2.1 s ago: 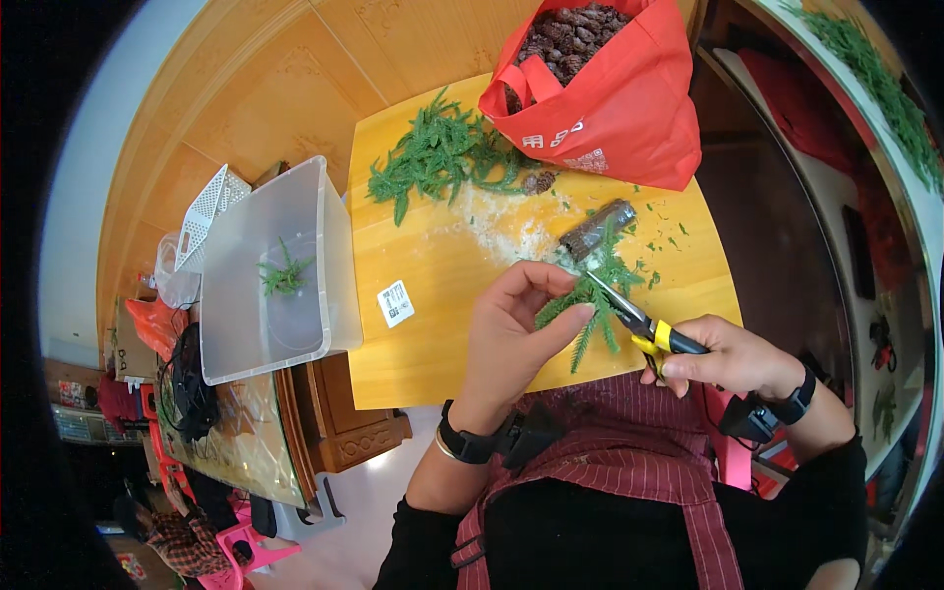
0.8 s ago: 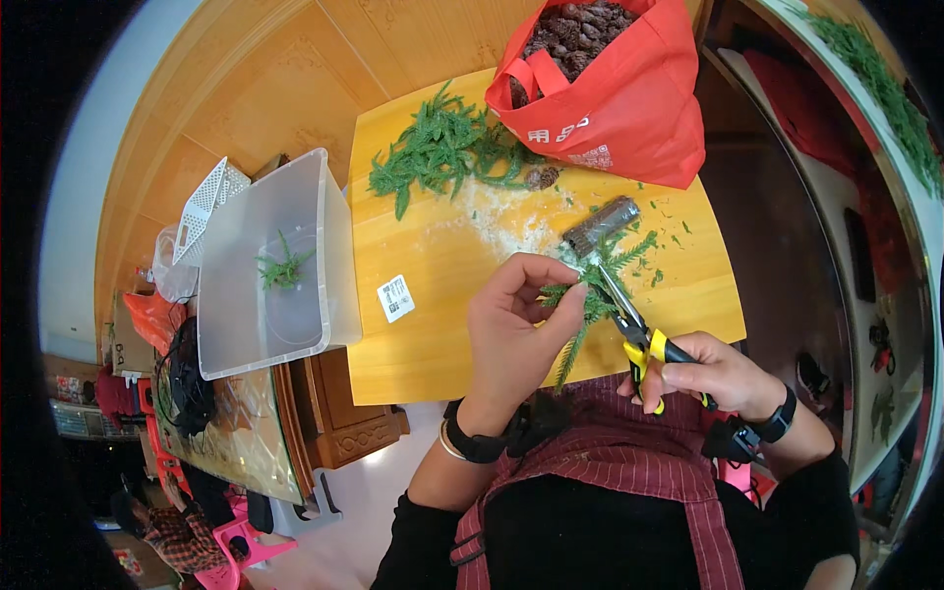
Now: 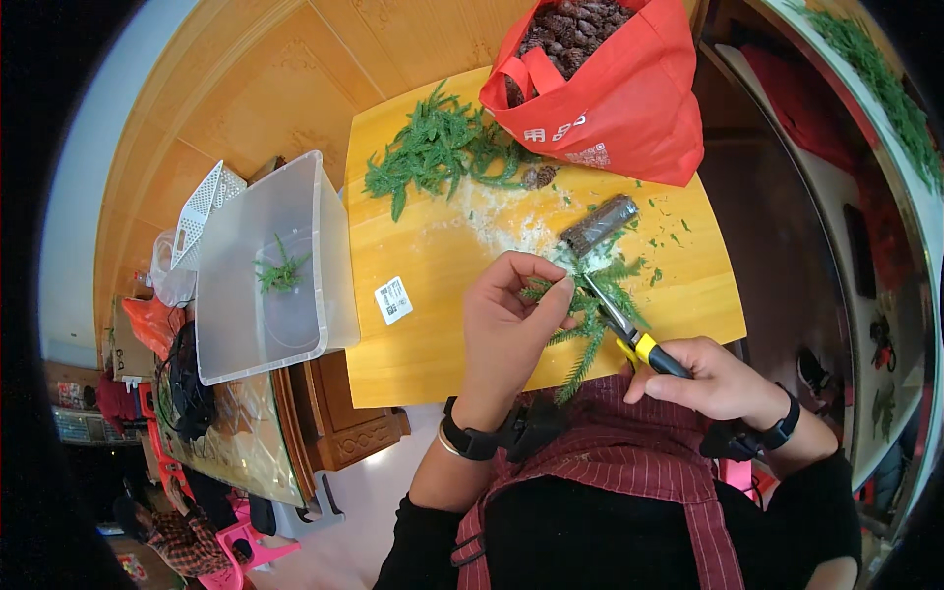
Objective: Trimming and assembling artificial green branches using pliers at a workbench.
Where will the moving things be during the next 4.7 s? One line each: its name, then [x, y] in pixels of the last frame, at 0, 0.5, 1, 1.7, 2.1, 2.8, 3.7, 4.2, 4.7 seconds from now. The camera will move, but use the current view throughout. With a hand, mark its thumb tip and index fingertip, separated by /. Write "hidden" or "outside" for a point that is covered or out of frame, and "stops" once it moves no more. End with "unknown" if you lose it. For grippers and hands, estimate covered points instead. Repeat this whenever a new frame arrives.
yellow and black needle-nose pliers: [636, 339] [635, 341] [639, 341] [639, 339] [661, 309] [623, 256] [633, 335] [633, 333] [629, 325]
artificial green pine sprig: [590, 302] [588, 301] [594, 303] [582, 271] [554, 263] [584, 333] [574, 311] [569, 306] [573, 315]
left hand: [567, 285]/[559, 274] [568, 291]/[560, 280] [569, 289]/[559, 276] [569, 298]/[553, 270] [562, 308]/[556, 275] [573, 318]/[543, 246] [552, 297]/[544, 273] [546, 290]/[533, 274] [565, 305]/[550, 290]
right hand: [648, 382]/[634, 395] [643, 384]/[630, 391] [641, 380]/[652, 386] [645, 381]/[638, 379] [647, 367]/[651, 361] [611, 331]/[620, 309] [642, 390]/[649, 379] [637, 384]/[674, 373] [639, 377]/[645, 360]

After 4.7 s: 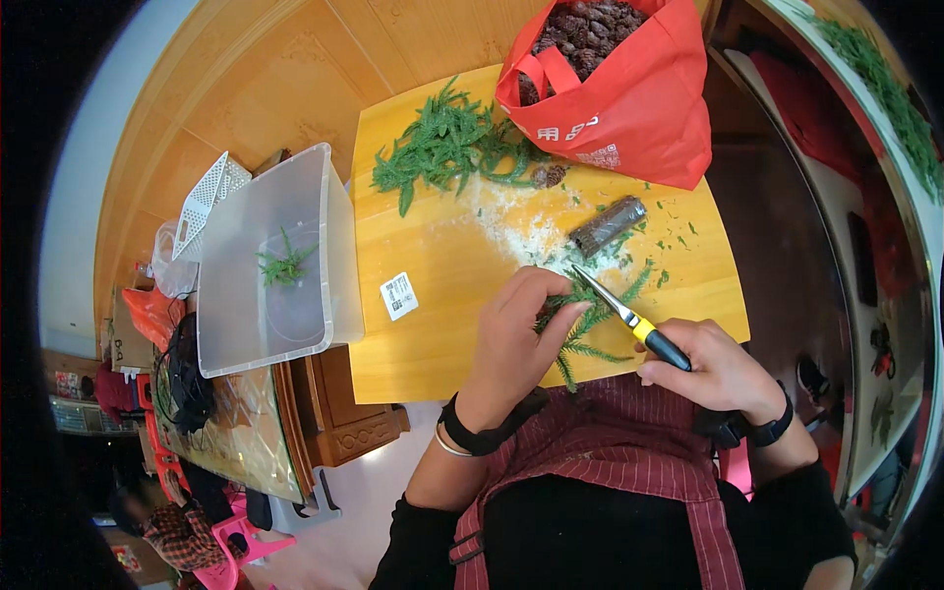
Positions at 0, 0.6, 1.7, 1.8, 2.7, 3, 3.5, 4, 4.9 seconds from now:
yellow and black needle-nose pliers: [639, 326] [616, 313] [576, 308] [576, 305] [655, 302] stops
artificial green pine sprig: [584, 314] [581, 329] [553, 329] [552, 328] [583, 339] [593, 422] [610, 501] [585, 414] [511, 320]
left hand: [576, 304]/[563, 288] [576, 308]/[559, 299] [545, 306]/[534, 307] [543, 306]/[532, 305] [556, 317]/[543, 295] [580, 341]/[563, 324] [593, 392]/[585, 368] [561, 356]/[553, 346] [502, 312]/[484, 288]
right hand: [647, 377]/[653, 361] [626, 358]/[641, 351] [581, 338]/[604, 334] [582, 334]/[603, 330] [670, 330]/[686, 295] [605, 412]/[602, 335] [626, 423]/[627, 393] [602, 390]/[594, 347] [615, 239]/[608, 226]

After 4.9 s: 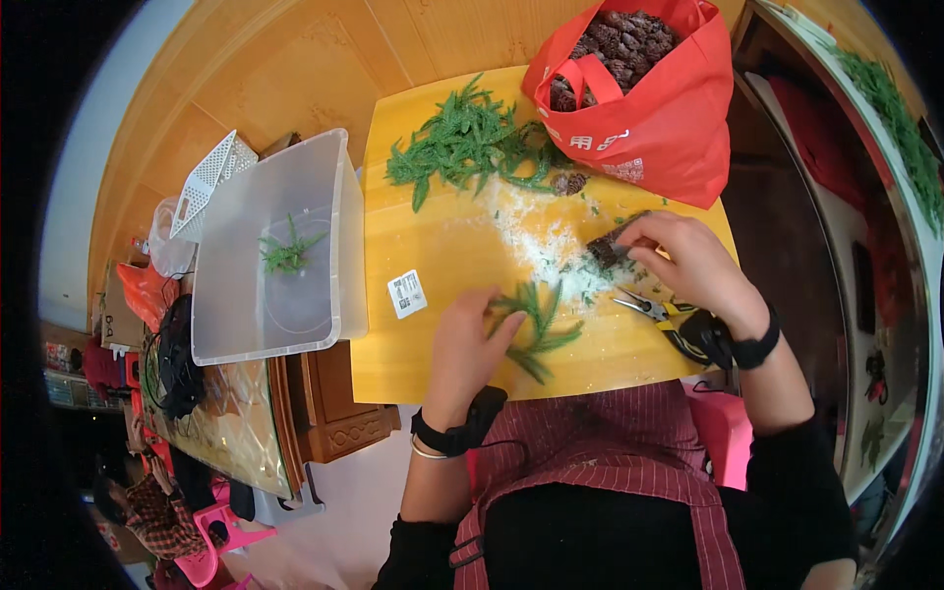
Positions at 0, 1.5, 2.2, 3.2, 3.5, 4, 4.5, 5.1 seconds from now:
artificial green pine sprig: [534, 327] [504, 302] stops
small brown pine cone: [561, 184] hidden [602, 255] [611, 267] [614, 272] [611, 285] [604, 286] [601, 300]
thin brown wire piece: hidden [659, 225] [654, 248] [630, 275] [633, 274] [630, 286] stops
left hand: [518, 316]/[499, 291] [565, 199]/[562, 178] [603, 274]/[586, 232] [618, 298]/[600, 243] [620, 299]/[606, 251] [586, 279]/[599, 263] [582, 277]/[597, 265] [584, 286]/[600, 277]
right hand: [639, 252]/[633, 239] [670, 206]/[662, 204] [694, 241]/[696, 237] [649, 289]/[646, 276] [653, 285]/[651, 274] [649, 290]/[650, 282] [648, 289]/[644, 279] [648, 292]/[644, 272]

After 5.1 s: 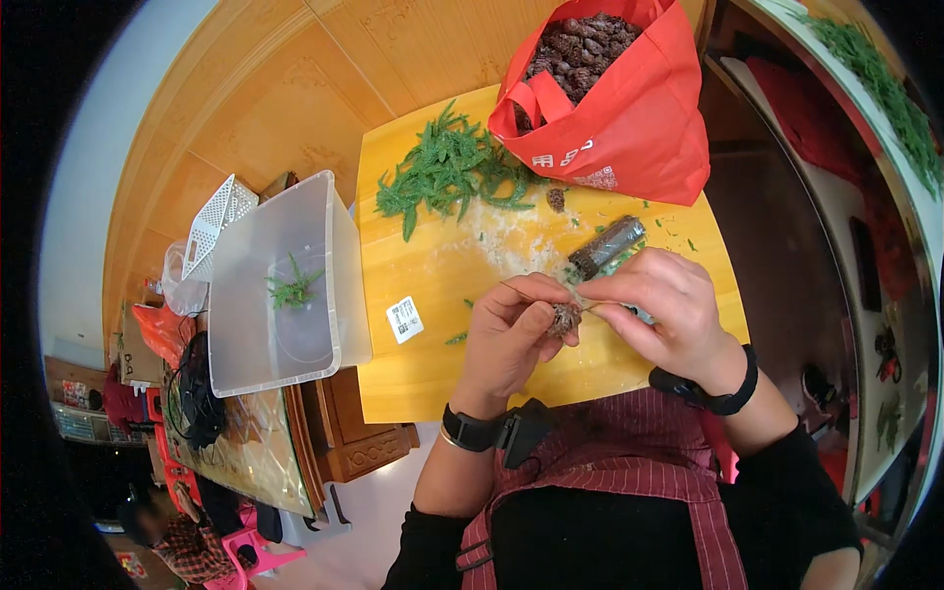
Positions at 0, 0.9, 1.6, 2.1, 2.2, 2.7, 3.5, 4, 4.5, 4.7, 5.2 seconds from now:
small brown pine cone: [562, 317] [582, 335] [569, 331] [574, 334] [573, 334] [590, 339] stops
thin brown wire piece: [584, 305] [595, 339] [571, 312] [590, 326] [589, 329] [596, 312] [612, 333] [608, 315] [615, 330] [618, 330] [610, 318]
left hand: [542, 306]/[560, 295] [583, 334]/[582, 321] [564, 324]/[570, 314] [562, 322]/[569, 313] [561, 323]/[568, 313] [579, 332]/[584, 324] [584, 337]/[590, 325] [580, 331]/[584, 320] [586, 336]/[589, 330] [588, 337]/[591, 328] [587, 341]/[595, 322]
right hand: [610, 304]/[599, 287] [616, 355]/[581, 300] [623, 325]/[602, 256] [607, 320]/[580, 289] [608, 338]/[584, 295] [610, 346]/[596, 311] [611, 314]/[604, 310] [614, 326]/[596, 299] [607, 350]/[608, 326] [606, 346]/[610, 331] [609, 333]/[612, 326]

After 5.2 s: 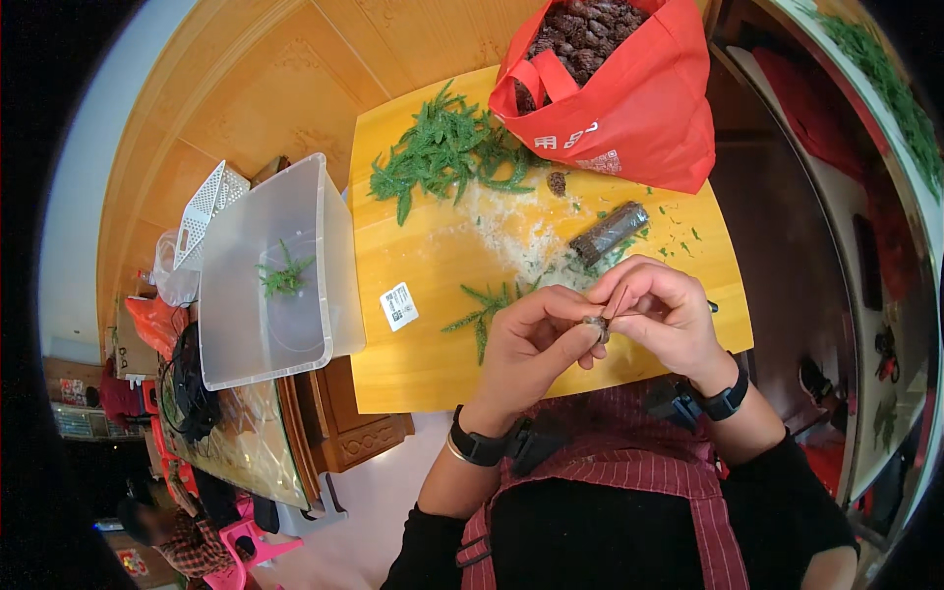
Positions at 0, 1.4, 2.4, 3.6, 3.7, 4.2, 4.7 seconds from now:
yellow and black needle-nose pliers: [712, 307] [693, 300] [650, 321] [657, 318] [658, 319] [662, 318] [671, 316]
small brown pine cone: [596, 329] [559, 309] [557, 318] [561, 303] [564, 301] [565, 299] [549, 291]
thin brown wire piece: [614, 310] [564, 279] [569, 287] [577, 278] [575, 277] [578, 271] [559, 257]
left hand: [590, 333]/[598, 313] [547, 305]/[551, 291] [544, 313]/[550, 295] [560, 313]/[558, 285] [558, 309]/[558, 283] [566, 311]/[556, 289] [550, 301]/[536, 279]
right hand: [613, 326]/[616, 318] [696, 328]/[693, 307] [680, 342]/[690, 331] [661, 356]/[701, 335] [662, 357]/[700, 335] [664, 358]/[704, 337] [686, 359]/[708, 337]

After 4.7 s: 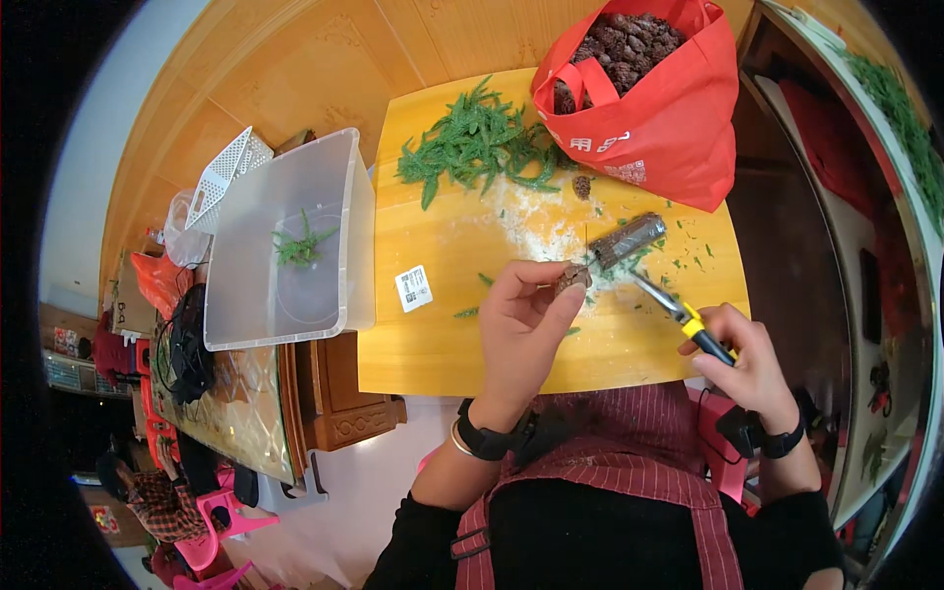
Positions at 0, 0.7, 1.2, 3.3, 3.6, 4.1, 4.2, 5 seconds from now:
yellow and black needle-nose pliers: [686, 319] [628, 326] stops
artificial green pine sprig: [481, 302] [481, 302] [518, 312] [535, 113] [529, 120] [503, 113] [518, 108] [540, 119]
small brown pine cone: [574, 282] [623, 316] [635, 304] [600, 177] [598, 172] [583, 177] [569, 172] [566, 153]
thin brown wire piece: [587, 251] [633, 272] [660, 285] [612, 140] [605, 137] hidden hidden hidden
left hand: [573, 292]/[562, 269] [620, 335]/[607, 307] [536, 328]/[513, 304] [530, 129]/[517, 107] [514, 139]/[508, 120] [498, 124]/[487, 112] [514, 125]/[503, 114] [537, 145]/[531, 128]
right hand: [694, 364]/[716, 346] [654, 332]/[645, 313] [645, 303]/[626, 280] [591, 162]/[584, 170] [591, 159]/[587, 169] [588, 178]/[580, 151] [560, 197]/[568, 163] [572, 170]/[584, 140]

